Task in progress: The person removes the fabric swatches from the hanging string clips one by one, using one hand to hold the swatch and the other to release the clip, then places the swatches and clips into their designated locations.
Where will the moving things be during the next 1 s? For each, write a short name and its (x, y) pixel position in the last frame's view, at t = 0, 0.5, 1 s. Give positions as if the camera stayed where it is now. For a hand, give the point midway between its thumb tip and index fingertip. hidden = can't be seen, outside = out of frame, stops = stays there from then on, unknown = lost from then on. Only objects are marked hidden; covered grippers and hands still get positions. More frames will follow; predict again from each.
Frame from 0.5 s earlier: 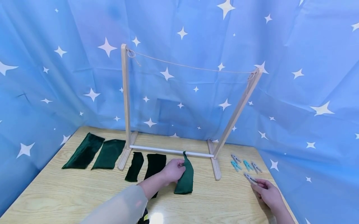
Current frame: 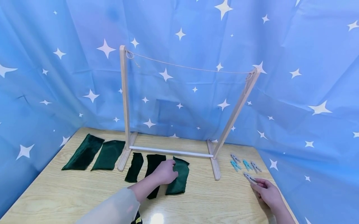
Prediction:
left hand: (181, 168) (186, 179) (190, 183)

